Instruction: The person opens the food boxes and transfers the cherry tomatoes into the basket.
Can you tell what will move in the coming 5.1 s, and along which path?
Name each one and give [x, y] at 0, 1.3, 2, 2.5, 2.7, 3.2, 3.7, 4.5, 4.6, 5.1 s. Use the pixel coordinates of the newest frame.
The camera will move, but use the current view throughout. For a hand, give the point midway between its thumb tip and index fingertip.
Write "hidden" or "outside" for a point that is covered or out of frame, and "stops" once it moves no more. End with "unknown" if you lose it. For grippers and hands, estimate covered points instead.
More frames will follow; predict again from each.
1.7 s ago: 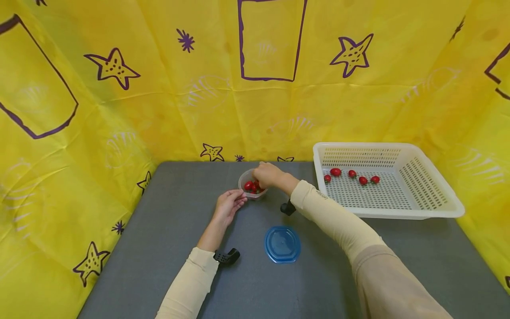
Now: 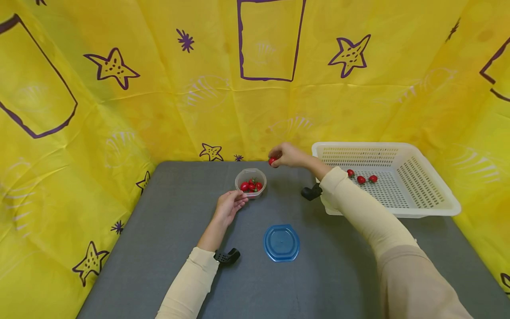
red cherry tomato: [272, 162] [326, 158] [339, 177] [335, 183] stops
right hand: [268, 162] [324, 160] [333, 178] [331, 179] [331, 173] [320, 160] [298, 155] [263, 168] [259, 170] [246, 182]

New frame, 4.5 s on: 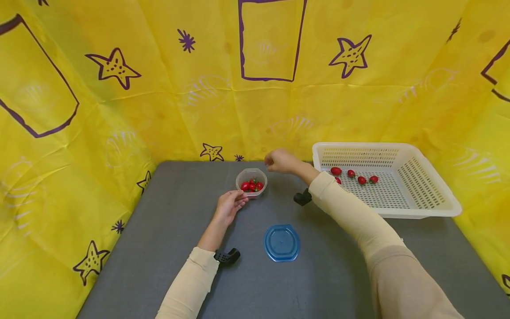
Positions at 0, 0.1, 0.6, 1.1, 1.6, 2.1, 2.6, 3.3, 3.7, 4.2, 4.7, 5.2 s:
red cherry tomato: [245, 186] [245, 186] [245, 186] [245, 186] [244, 185] [244, 185] [246, 178] [257, 167] [270, 163] [290, 155] [305, 154] [316, 156]
right hand: [263, 168] [260, 170] [246, 182] [239, 186] [241, 189] [240, 189] [240, 182] [251, 173] [266, 166] [288, 158] [302, 156] [314, 158]

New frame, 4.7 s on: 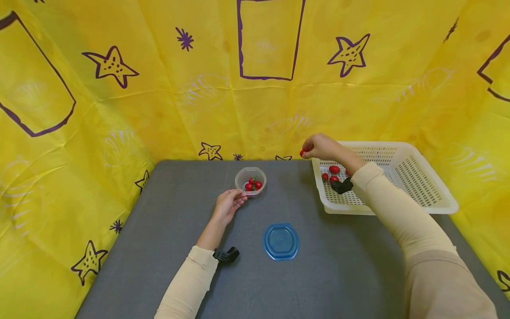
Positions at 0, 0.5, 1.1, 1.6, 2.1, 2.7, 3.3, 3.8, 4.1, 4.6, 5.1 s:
red cherry tomato: [304, 152] [314, 155] [329, 159] [340, 168] [345, 179] stops
right hand: [301, 155] [313, 156] [328, 161] [338, 170] [342, 179] [340, 171] [321, 155] [297, 153] [282, 155] [261, 162] [248, 174]

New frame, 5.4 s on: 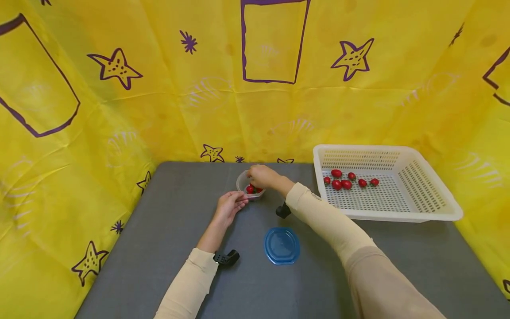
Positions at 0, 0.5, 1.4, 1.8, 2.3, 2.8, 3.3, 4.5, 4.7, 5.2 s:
red cherry tomato: [250, 190] [250, 190] [247, 189] [247, 188] [252, 181] [253, 185] [254, 184] [255, 177] [256, 188] [253, 185]

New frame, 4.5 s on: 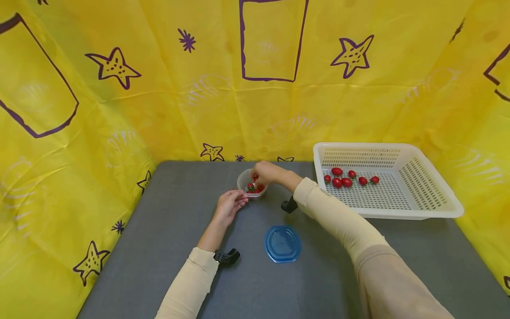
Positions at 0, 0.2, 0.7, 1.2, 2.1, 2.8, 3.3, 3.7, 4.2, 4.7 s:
red cherry tomato: [255, 176] [256, 187] [253, 184] [253, 178] [287, 161] [317, 153] [336, 155] [349, 159] [362, 167] [367, 177]
right hand: [250, 183] [253, 181] [251, 187] [249, 182] [285, 164] [314, 158] [335, 161] [349, 164] [363, 171] unknown

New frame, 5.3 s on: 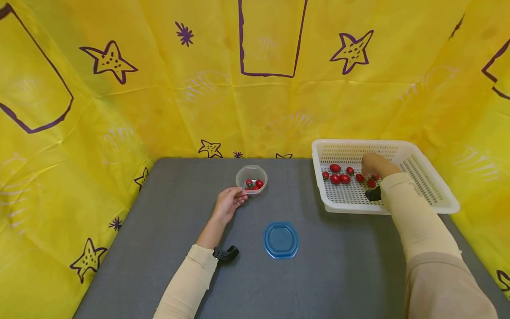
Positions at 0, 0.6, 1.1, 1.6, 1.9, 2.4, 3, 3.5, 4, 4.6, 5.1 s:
red cherry tomato: [249, 183] [249, 183] [249, 183] [249, 183] [249, 183] [249, 183] [249, 183] [247, 183] [246, 184] [246, 181] [252, 171]
right hand: [366, 174] [337, 159] [310, 152] [285, 152] [274, 157] [258, 167] [246, 180] [245, 187] [242, 187] [244, 186] [247, 175]

